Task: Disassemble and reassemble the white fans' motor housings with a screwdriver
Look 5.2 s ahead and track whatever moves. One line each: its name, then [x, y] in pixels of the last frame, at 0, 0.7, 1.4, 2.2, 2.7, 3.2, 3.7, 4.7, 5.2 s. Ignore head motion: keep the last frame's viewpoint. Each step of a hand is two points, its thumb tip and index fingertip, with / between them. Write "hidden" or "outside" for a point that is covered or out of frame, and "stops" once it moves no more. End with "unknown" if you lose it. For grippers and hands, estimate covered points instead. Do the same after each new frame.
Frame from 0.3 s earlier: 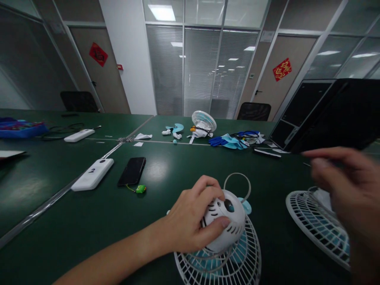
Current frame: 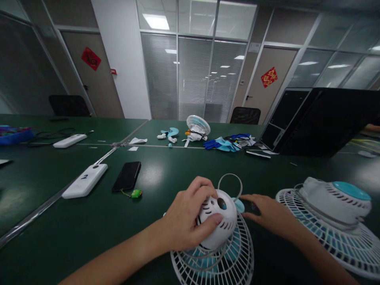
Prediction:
white fan with blue blades: [214, 239] [218, 236] [221, 229] [221, 231] stops
purple-handled screwdriver: [252, 207] [269, 183] [241, 197] [235, 186] [239, 190] [243, 192] [236, 189] [239, 196] [232, 187]
light blue round cap: [239, 206] [242, 186] [221, 203] stops
left hand: [220, 217]/[220, 200] [222, 223]/[217, 193] [223, 229]/[217, 189] [225, 231]/[220, 192] [225, 230]/[220, 195] [226, 232]/[221, 195] [225, 229]/[221, 198] [225, 231]/[223, 195] [225, 231]/[222, 191]
right hand: [242, 208]/[239, 199] [242, 183]/[244, 185] [223, 203]/[216, 197] [223, 221]/[218, 198] [219, 207]/[224, 195] [229, 216]/[215, 199] [217, 216]/[223, 200] [221, 210]/[216, 199] [217, 218]/[222, 200]

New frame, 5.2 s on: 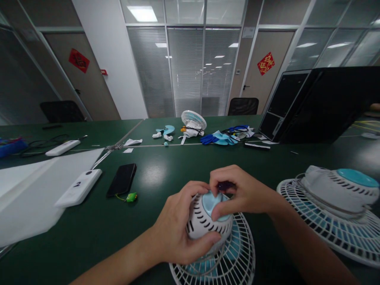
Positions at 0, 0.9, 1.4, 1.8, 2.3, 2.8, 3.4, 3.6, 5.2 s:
white fan with blue blades: [212, 239] [211, 239] [211, 239] [210, 239] [211, 240] [214, 241] [247, 229] [256, 209] [266, 162]
purple-handled screwdriver: [226, 187] [236, 192] [247, 185] [233, 193] [245, 185] [269, 195] [290, 203] hidden hidden
light blue round cap: [216, 206] [217, 205] [224, 195] [216, 205] [216, 205] [217, 204] [249, 181] [257, 169] [269, 137]
light blue round cap: [357, 177] [357, 177] [357, 177] [357, 177] [357, 177] [357, 177] [357, 177] [361, 178] [363, 183]
left hand: [219, 236]/[214, 193] [219, 237]/[213, 194] [218, 237]/[210, 191] [220, 237]/[210, 190] [218, 236]/[210, 190] [221, 253]/[216, 184] [260, 216]/[246, 164] [270, 192]/[250, 153] [281, 157]/[272, 137]
right hand: [208, 223]/[216, 201] [214, 205]/[223, 203] [221, 198]/[225, 194] [213, 209]/[218, 204] [218, 194]/[236, 197] [241, 227]/[246, 222] [268, 194]/[269, 181] [298, 205]/[297, 198] [345, 248]/[322, 230]

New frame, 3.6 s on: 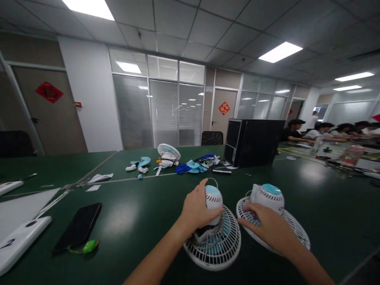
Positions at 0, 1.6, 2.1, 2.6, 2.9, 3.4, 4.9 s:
white fan with blue blades: [212, 226] [223, 181] [210, 190] stops
white fan with blue blades: [270, 215] [273, 219] [266, 223] [268, 230] [270, 230] [270, 231] [268, 227]
light blue round cap: [213, 191] [222, 165] stops
light blue round cap: [271, 189] [277, 192] [270, 199] [267, 199] [266, 198] [267, 198] [233, 213]
left hand: [221, 209]/[207, 179] [231, 179]/[223, 165] [262, 236]/[247, 204] [262, 238]/[246, 210] [262, 240]/[247, 211] [262, 240]/[246, 211] [245, 214]/[231, 200]
right hand: [239, 215]/[242, 211] [274, 246]/[262, 236] unknown

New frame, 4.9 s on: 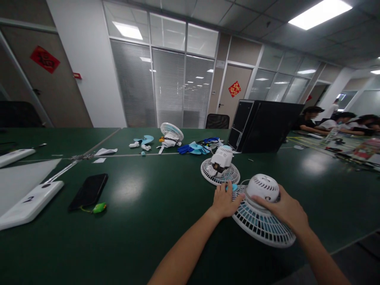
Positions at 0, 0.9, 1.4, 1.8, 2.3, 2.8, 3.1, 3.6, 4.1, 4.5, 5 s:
white fan with blue blades: [263, 207] [274, 194] [247, 184] [242, 171] [209, 186] [162, 222] [154, 223] stops
light blue round cap: [233, 188] [233, 188] [233, 188] [233, 188] [233, 188] [233, 188] [233, 192] [204, 207] hidden hidden hidden
left hand: [243, 195]/[231, 181] [238, 176]/[243, 178] [220, 181]/[227, 183] [215, 168]/[217, 168] [178, 157]/[183, 153] [143, 186]/[148, 193] [130, 188]/[137, 193] [133, 188]/[135, 184] [144, 195]/[140, 198] [150, 193]/[149, 188] [148, 193]/[148, 187]
right hand: [255, 193]/[270, 183] [258, 199]/[239, 180] unknown

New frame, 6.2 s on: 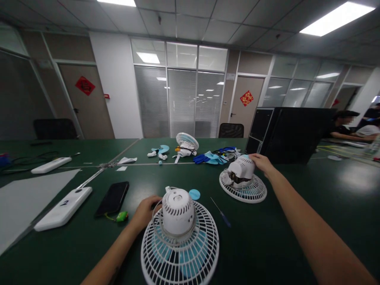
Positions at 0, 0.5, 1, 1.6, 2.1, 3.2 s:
white fan with blue blades: [243, 178] [243, 178] [243, 178] [246, 182] hidden [253, 188]
purple-handled screwdriver: [222, 214] [222, 214] [222, 214] [222, 214] [222, 214] [207, 190]
light blue round cap: [248, 158] [276, 178] [284, 213] stops
left hand: [164, 205]/[167, 205] [164, 205]/[168, 204] [163, 205]/[167, 205] [164, 205]/[166, 204] [164, 204]/[167, 202] [169, 198]/[169, 195]
right hand: [247, 155]/[248, 155] [278, 173]/[276, 174] [263, 179]/[268, 171] [240, 167]/[255, 160] unknown

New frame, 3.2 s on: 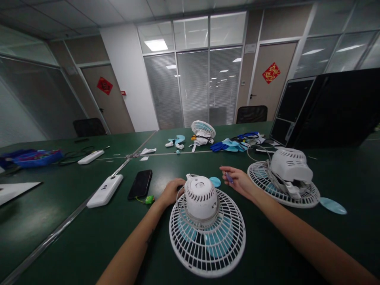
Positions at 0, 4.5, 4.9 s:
white fan with blue blades: [205, 222] [210, 231] [207, 233]
purple-handled screwdriver: [229, 177] [243, 160] [250, 153]
left hand: [190, 185]/[190, 182] [195, 209]/[202, 212] [198, 211]/[202, 214]
right hand: [221, 171]/[219, 171] [235, 156]/[226, 165] [239, 151]/[229, 161]

